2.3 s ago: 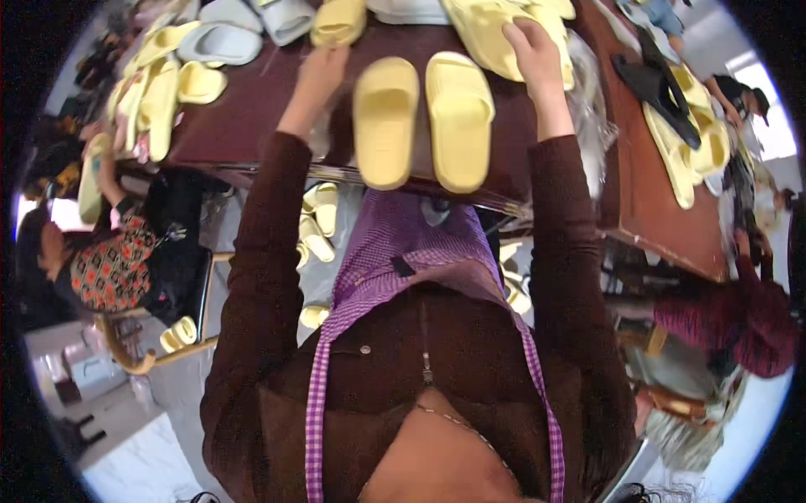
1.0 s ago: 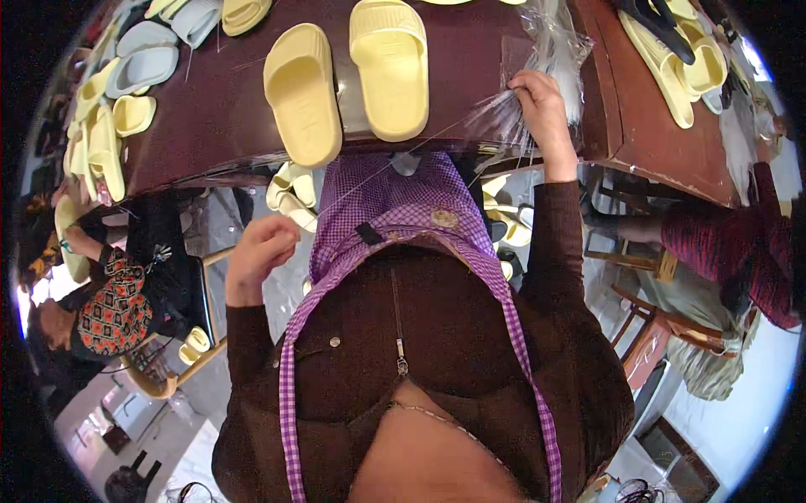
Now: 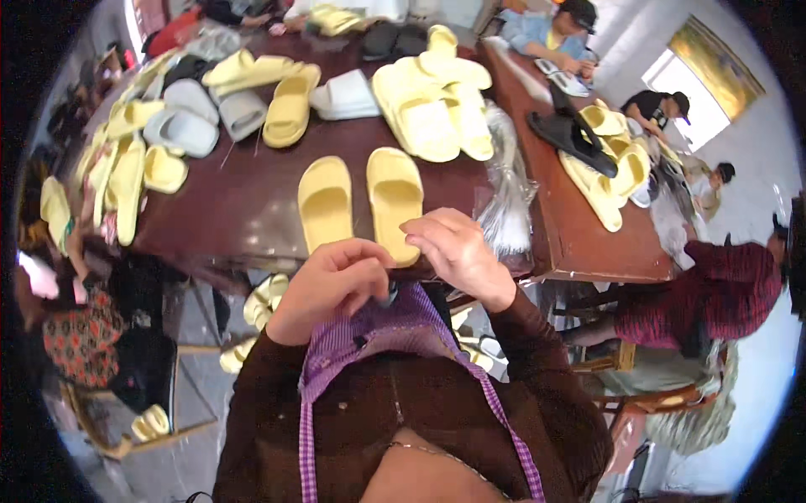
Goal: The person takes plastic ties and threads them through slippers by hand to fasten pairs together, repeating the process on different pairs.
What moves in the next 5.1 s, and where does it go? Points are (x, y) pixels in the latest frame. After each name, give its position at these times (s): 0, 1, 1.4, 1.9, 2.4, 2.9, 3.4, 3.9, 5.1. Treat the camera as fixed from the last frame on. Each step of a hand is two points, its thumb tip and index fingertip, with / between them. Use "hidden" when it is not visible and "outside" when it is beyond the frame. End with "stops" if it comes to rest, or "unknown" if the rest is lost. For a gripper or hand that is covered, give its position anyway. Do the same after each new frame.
yellow slipper: (325, 201) (325, 201) (325, 201) (325, 201) (325, 201) (325, 201) (325, 201) (325, 201) (316, 216)
yellow slipper: (395, 201) (395, 201) (395, 201) (395, 201) (395, 201) (391, 205) (389, 230) (384, 232) (373, 237)
thin clear plastic tie: (398, 249) (398, 269) (386, 239) (392, 206) (391, 189) (384, 194) (373, 224) (366, 225) (333, 184)
left hand: (374, 264)/(385, 262) (372, 292)/(372, 286) (363, 272)/(358, 273) (379, 232)/(374, 236) (379, 228)/(373, 233) (376, 241)/(372, 241) (354, 261)/(356, 262) (347, 271)/(343, 268) (328, 233)/(329, 225)
right hand: (415, 241)/(410, 227) (418, 233)/(422, 234) (410, 212)/(419, 209) (406, 191)/(408, 186) (397, 144)/(402, 139) (387, 140)/(391, 138) (390, 162)/(393, 161) (387, 165)/(390, 165) (334, 171)/(330, 168)

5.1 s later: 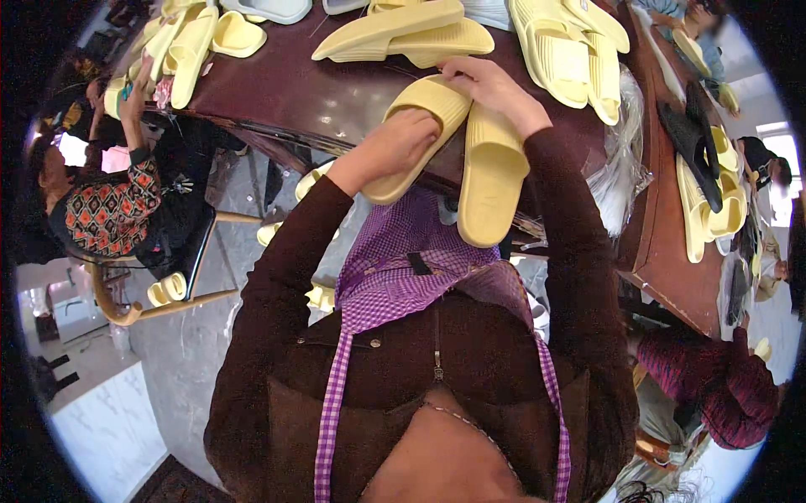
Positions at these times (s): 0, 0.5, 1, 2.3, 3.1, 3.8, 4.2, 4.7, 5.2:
yellow slipper: (422, 119) (437, 128) (429, 158) stops
thin clear plastic tie: (451, 91) (493, 65) (497, 72) (497, 73) (489, 82) (492, 86) (482, 82) (481, 67) hidden
left hand: (430, 142)/(435, 133) (439, 120)/(441, 103) (493, 71)/(491, 70) (491, 75)/(500, 82) (490, 81)/(490, 82) (496, 89)/(494, 90) (493, 90)/(490, 91) (701, 258)/(733, 53) unknown
right hand: (455, 77)/(450, 72) (506, 64)/(499, 57) (518, 73)/(515, 67) (507, 85)/(506, 77) (501, 90)/(499, 87) (504, 90)/(505, 90) (498, 88)/(496, 87) (504, 87)/(505, 73) (537, 97)/(534, 71)

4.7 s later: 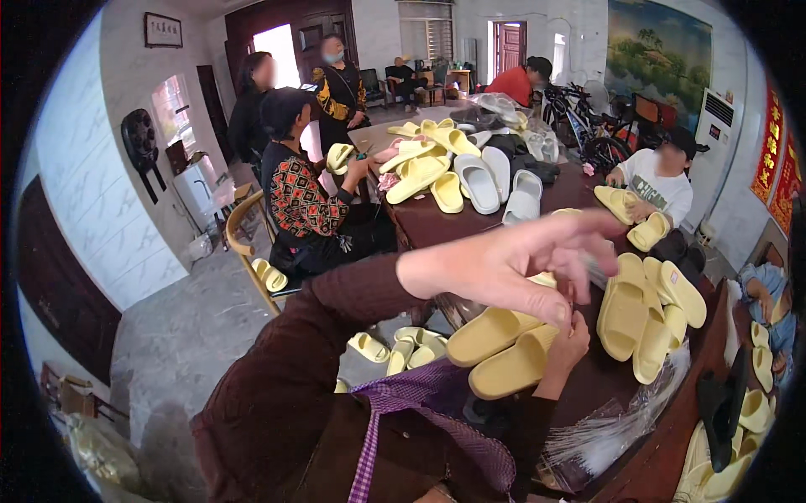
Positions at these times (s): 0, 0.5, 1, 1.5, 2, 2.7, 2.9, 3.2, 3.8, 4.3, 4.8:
yellow slipper: (491, 332) (491, 332) (491, 332) (491, 332) (491, 332) (491, 332) (491, 332) (491, 332) (491, 332) (491, 332) (486, 305)
yellow slipper: (519, 250) (519, 250) (519, 250) (519, 250) (519, 250) (519, 250) (519, 250) (519, 250) (515, 221) (602, 253) (607, 301)
yellow slipper: (543, 274) (543, 274) (543, 274) (543, 274) (543, 274) (543, 274) (543, 274) (543, 274) (532, 257) (585, 328) (576, 366)
thin clear plastic tie: (569, 309) hidden hidden hidden hidden (524, 250) (524, 250) (524, 250) (524, 250) (524, 250) hidden
left hand: (566, 323)/(615, 221) (408, 188)/(492, 80) (331, 101)/(385, 10) (243, 139)/(262, 51) (264, 183)/(271, 119) (334, 184)/(345, 140) (335, 191)/(343, 150) (352, 204)/(359, 168) (288, 194)/(302, 172) (434, 329)/(440, 325) (449, 333)/(459, 333)
right hand: (570, 322)/(577, 314) (572, 317)/(580, 301) (462, 193)/(425, 186) (181, 30)/(205, 39) (438, 159)/(439, 150) (579, 225)/(586, 210) (590, 231)/(598, 214) (625, 247)/(636, 228) (552, 240)/(556, 237) (616, 320)/(611, 315) (600, 382)/(598, 371)

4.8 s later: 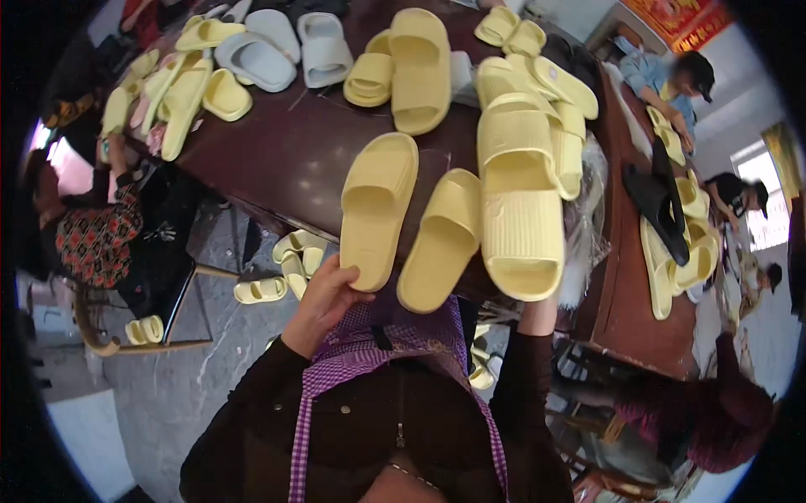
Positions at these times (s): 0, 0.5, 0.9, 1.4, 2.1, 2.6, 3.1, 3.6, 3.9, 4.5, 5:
yellow slipper: (377, 211) (366, 226) (398, 231) (467, 239) (694, 223) (714, 247) (714, 247) (714, 247) (714, 247) hidden hidden
yellow slipper: (441, 240) (441, 244) (451, 231) (495, 204) (726, 239) (715, 258) (715, 258) hidden hidden hidden hidden
yellow slipper: (514, 132) (486, 129) (486, 129) (486, 129) (486, 129) (486, 129) (420, 148) (393, 180) (321, 201) (427, 197) (427, 197)
yellow slipper: (521, 226) (464, 174) (464, 174) (464, 174) (464, 174) (486, 171) (494, 238) (470, 254) (503, 252) (485, 237) (485, 237)
left hand: (357, 266)/(363, 253) (360, 283)/(357, 264) (401, 292)/(392, 271) (384, 281)/(387, 268) (375, 260)/(380, 253) (373, 245)/(378, 237) (373, 157)/(395, 160) (344, 150)/(353, 145) (295, 130)/(305, 126) (431, 171)/(428, 154) (492, 325)/(508, 316)
right hand: (546, 224)/(533, 207) (472, 258)/(476, 250) (436, 224)/(452, 223) (474, 245)/(466, 240) (725, 218)/(727, 219) (482, 205)/(503, 191) (526, 255)/(514, 242) (517, 269)/(510, 255) (572, 252)/(570, 237) (570, 252)/(573, 243) (490, 353)/(487, 358)

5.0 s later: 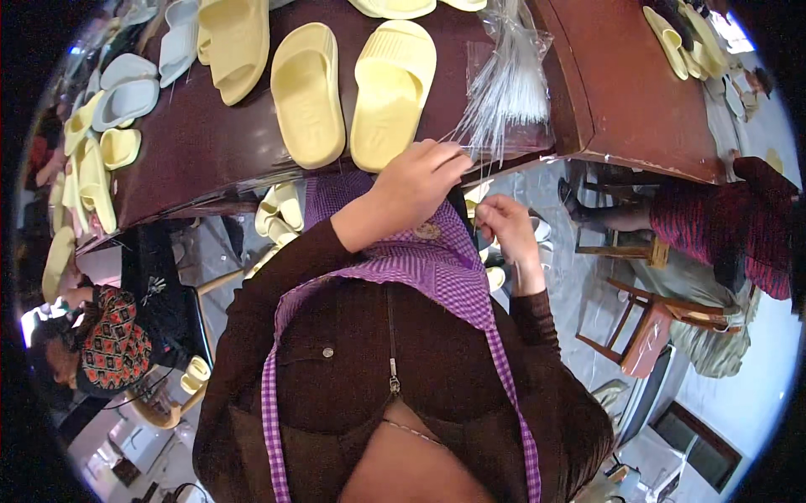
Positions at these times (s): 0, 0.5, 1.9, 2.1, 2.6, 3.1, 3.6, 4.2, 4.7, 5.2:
thin clear plastic tie: (479, 182) (490, 195) (347, 168) (347, 177) (370, 126) (380, 87) (384, 69) (365, 69) (365, 85) (361, 74)
left hand: (453, 176)/(464, 158) (464, 180)/(474, 169) (322, 191)/(324, 190) (307, 205)/(304, 197) (345, 158)/(340, 153) (356, 114)/(347, 120) (355, 101)/(350, 103) (356, 124)/(353, 122) (347, 151)/(341, 149) (336, 122)/(332, 119)
right hand: (478, 209)/(478, 216) (516, 244)/(510, 249) (386, 147)/(374, 142) (412, 154)/(402, 150) (407, 111)/(400, 103) (423, 78)/(407, 66) (408, 24)/(419, 25) (371, 30)/(379, 28) stops

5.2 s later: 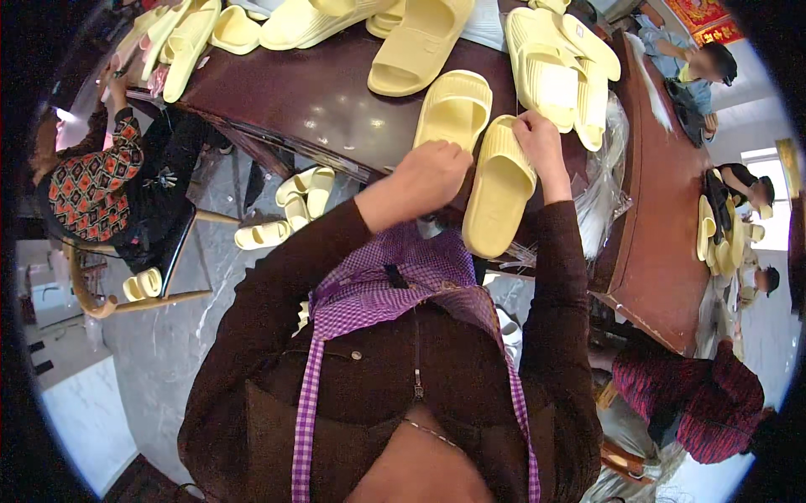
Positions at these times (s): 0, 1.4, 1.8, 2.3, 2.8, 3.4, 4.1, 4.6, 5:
yellow slipper: (451, 121) (451, 121) (451, 121) (451, 121) (451, 121) (451, 121) (457, 164) (697, 202) (706, 231)
yellow slipper: (500, 186) (483, 181) (483, 181) (483, 181) (483, 181) (483, 181) (510, 131) (728, 214) (713, 273)
thin clear plastic tie: (491, 147) (474, 74) (482, 69) (479, 75) (480, 78) (488, 78) (467, 83) hidden hidden
left hand: (459, 173)/(458, 168) (473, 74)/(476, 73) (473, 69)/(474, 68) (474, 74)/(476, 75) (474, 78)/(474, 77) (479, 82)/(482, 78) (397, 113)/(398, 107) (377, 118)/(381, 112) (370, 71)/(355, 59)
right hand: (518, 119)/(521, 118) (476, 88)/(469, 86) (492, 79)/(485, 77) (484, 86)/(483, 87) (484, 88)/(483, 87) (491, 86)/(490, 85) (492, 159)/(504, 163) (722, 202)/(731, 199) (516, 183)/(512, 175)

